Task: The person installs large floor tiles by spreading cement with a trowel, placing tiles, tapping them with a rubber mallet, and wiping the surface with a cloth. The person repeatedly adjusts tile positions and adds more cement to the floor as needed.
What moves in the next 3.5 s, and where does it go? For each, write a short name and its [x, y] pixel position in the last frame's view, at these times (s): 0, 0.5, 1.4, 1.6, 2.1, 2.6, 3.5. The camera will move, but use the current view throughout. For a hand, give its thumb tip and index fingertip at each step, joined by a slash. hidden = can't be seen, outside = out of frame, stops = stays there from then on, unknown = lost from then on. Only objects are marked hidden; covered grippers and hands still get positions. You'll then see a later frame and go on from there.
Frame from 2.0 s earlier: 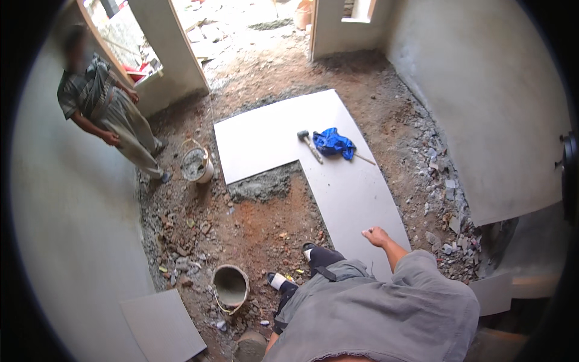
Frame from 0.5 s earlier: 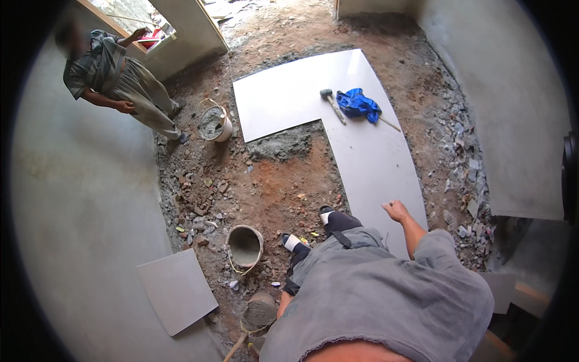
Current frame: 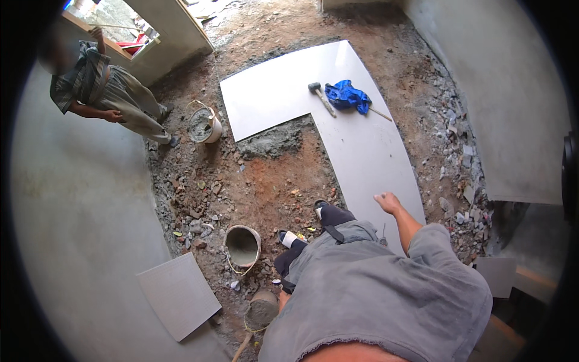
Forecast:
blue cloth: [347, 96] [347, 96] [347, 96] [347, 96] [347, 96] [350, 93] [305, 60]
left hand: [290, 279]/[281, 273] [291, 278]/[284, 272] [238, 254]/[240, 257] [216, 224]/[218, 228] [235, 141]/[231, 141] [267, 93]/[257, 89] [272, 92]/[264, 87]
right hand: [374, 197]/[382, 196] [373, 199]/[380, 200] [338, 202]/[344, 209] [319, 187]/[326, 196] [336, 130]/[338, 132] [367, 101]/[370, 96] [287, 56]/[288, 56]

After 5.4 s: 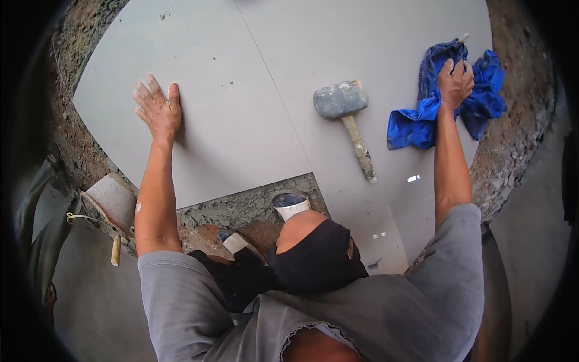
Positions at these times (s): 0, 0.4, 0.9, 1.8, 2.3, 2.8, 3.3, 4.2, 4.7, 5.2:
rubber mallet: [349, 120] [349, 120] [349, 120] [297, 162] [287, 179] [263, 172] [77, 157] [81, 153] [77, 149] [250, 136]
right hand: [447, 60]/[457, 58] [453, 55]/[462, 54] [449, 73]/[465, 65] [321, 208]/[327, 192] [305, 217]/[311, 210] [294, 207]/[301, 195] [89, 157]/[81, 151] [87, 148]/[83, 139] [86, 149]/[81, 141] [300, 181]/[313, 165]

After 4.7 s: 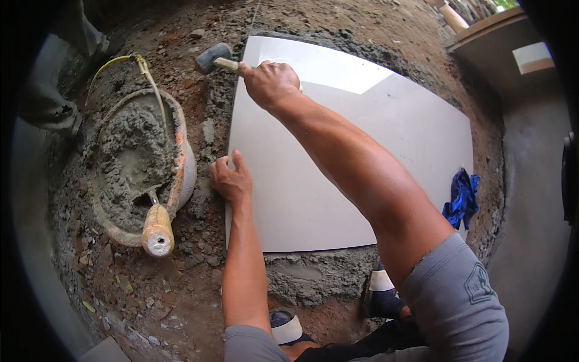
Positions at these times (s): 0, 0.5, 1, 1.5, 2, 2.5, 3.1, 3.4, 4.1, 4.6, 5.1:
rubber mallet: [225, 62] [419, 186] [447, 233] [444, 233] [448, 234] [448, 234] [448, 234] [448, 234] [448, 234] [448, 234] [444, 230]
left hand: [236, 152]/[227, 159] [220, 155]/[211, 161] [204, 145]/[196, 160] [203, 142]/[192, 159] [204, 142]/[193, 155] [205, 147]/[194, 156] [209, 149]/[195, 159] [208, 148]/[193, 159] [195, 164]/[183, 172] [204, 162]/[180, 152] [284, 182]/[274, 152]
right hand: [253, 76]/[245, 66] [429, 224]/[438, 212] [436, 258]/[441, 260] [432, 257]/[438, 258] [398, 246]/[409, 237] [394, 245]/[401, 232] [394, 245]/[400, 233] [393, 247]/[400, 234] [395, 245]/[413, 227] [395, 243]/[412, 227] [430, 250]/[438, 250]

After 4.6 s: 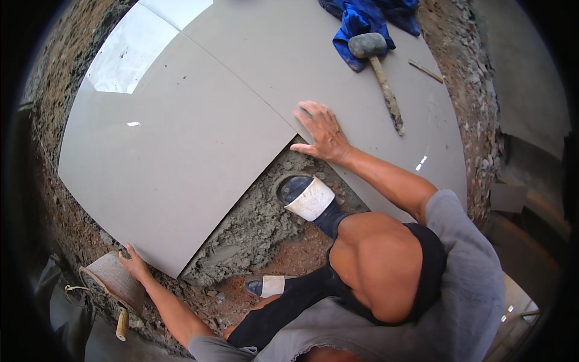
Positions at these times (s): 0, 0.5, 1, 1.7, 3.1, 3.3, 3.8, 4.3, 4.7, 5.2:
rubber mallet: [378, 71] [373, 64] [373, 63] [139, 111] [72, 69] [71, 64] [145, 26] [306, 26] [319, 27] [323, 42]
left hand: [126, 244]/[119, 251] [151, 213]/[127, 207] [161, 206]/[132, 202] [152, 158]/[121, 168] unknown
right hand: [295, 147]/[297, 113] [376, 100]/[392, 89] [378, 99]/[391, 90] [203, 106]/[200, 96] [99, 65]/[98, 68] [99, 63]/[98, 67] [167, 35]/[177, 27] [329, 59]/[340, 51] [335, 60]/[347, 53] [280, 127]/[274, 103]

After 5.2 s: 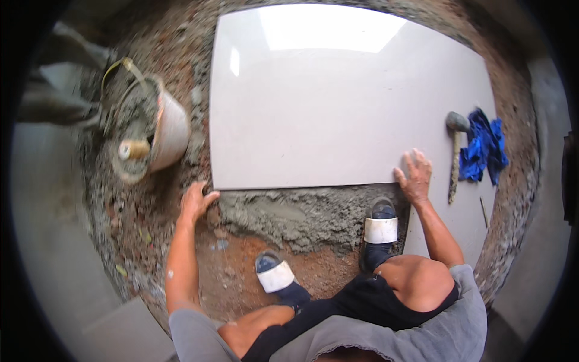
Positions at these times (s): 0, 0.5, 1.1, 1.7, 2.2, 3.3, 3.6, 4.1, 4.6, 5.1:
left hand: [215, 195]/[204, 185] [216, 192]/[209, 178] [216, 192]/[210, 177] [214, 191]/[202, 172] [190, 198]/[178, 190] outside outside outside outside outside
right hand: [398, 171]/[408, 154] [392, 179]/[401, 163] [392, 180]/[401, 163] [391, 177]/[400, 161] [417, 177]/[426, 166] [443, 340]/[447, 339] outside outside outside outside

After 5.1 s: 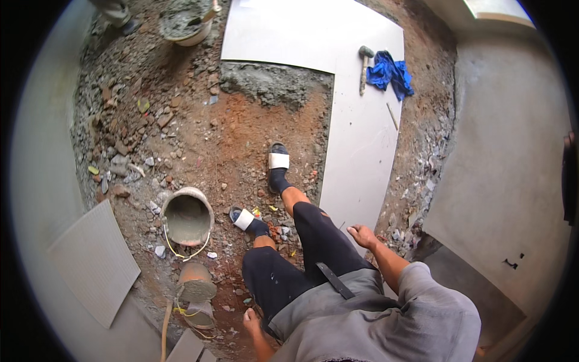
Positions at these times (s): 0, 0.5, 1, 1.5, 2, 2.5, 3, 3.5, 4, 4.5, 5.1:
trowel with wooden handle: [208, 15] [208, 15] [208, 15] [200, 1] [192, 17] [188, 43] [223, 83] [248, 90] [247, 117] [243, 106] [244, 83]
left hand: [249, 309]/[250, 309] [210, 284]/[212, 280] [156, 127]/[157, 129] [192, 127]/[195, 134] [193, 130]/[198, 137] [152, 109]/[157, 115] [123, 167]/[120, 169] [224, 135]/[221, 136] [224, 138]/[225, 140] [226, 132]/[226, 133] [225, 130]/[226, 133]
right hand: [349, 229]/[351, 229] [359, 203]/[358, 207] [263, 51]/[277, 45] outside [202, 31]/[206, 22] [187, 67]/[199, 60] [224, 118]/[238, 110] [251, 113]/[259, 111] [254, 140]/[261, 133] [249, 128]/[256, 122] [258, 104]/[263, 95]

